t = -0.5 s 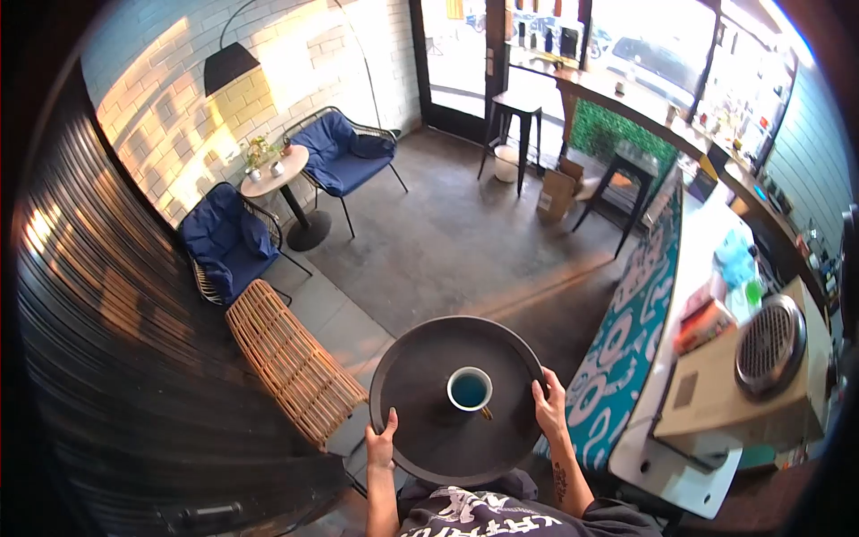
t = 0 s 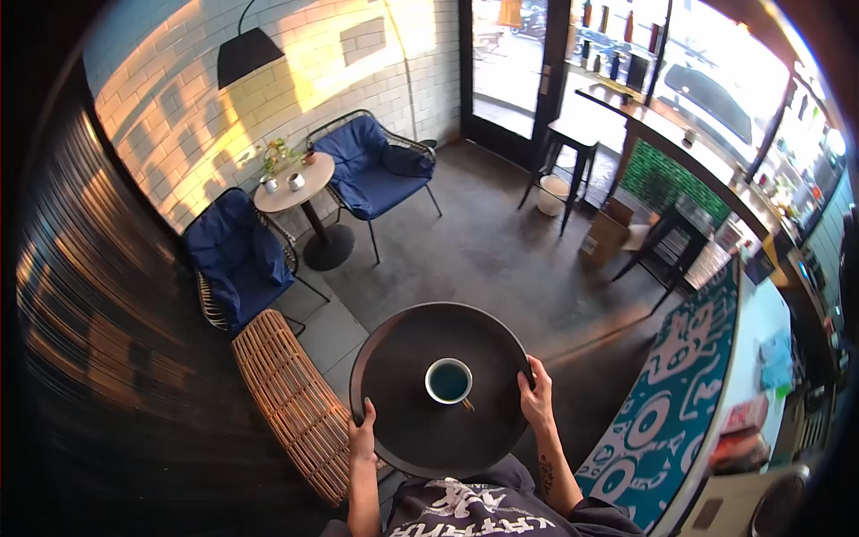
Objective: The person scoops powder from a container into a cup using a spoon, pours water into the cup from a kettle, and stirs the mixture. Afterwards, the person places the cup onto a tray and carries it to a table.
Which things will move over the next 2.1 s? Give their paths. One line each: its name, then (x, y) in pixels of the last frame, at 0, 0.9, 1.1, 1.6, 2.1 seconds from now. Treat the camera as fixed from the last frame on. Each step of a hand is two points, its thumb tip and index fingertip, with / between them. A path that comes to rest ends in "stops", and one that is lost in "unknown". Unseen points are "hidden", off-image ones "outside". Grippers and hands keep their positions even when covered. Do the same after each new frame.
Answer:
round dark serving tray: (442, 389) (342, 219) (319, 202) (286, 189) (269, 196)
white gold-handled cup of blue drink: (448, 381) (348, 213) (323, 196) (289, 188) (270, 197)
left hand: (369, 403)/(360, 398) (298, 253)/(308, 265) (276, 230)/(289, 242) (258, 232)/(267, 236) (240, 211)/(246, 222)
right hand: (518, 372)/(519, 357) (382, 184)/(380, 178) (356, 172)/(355, 167) (306, 151)/(307, 155) (284, 152)/(282, 161)

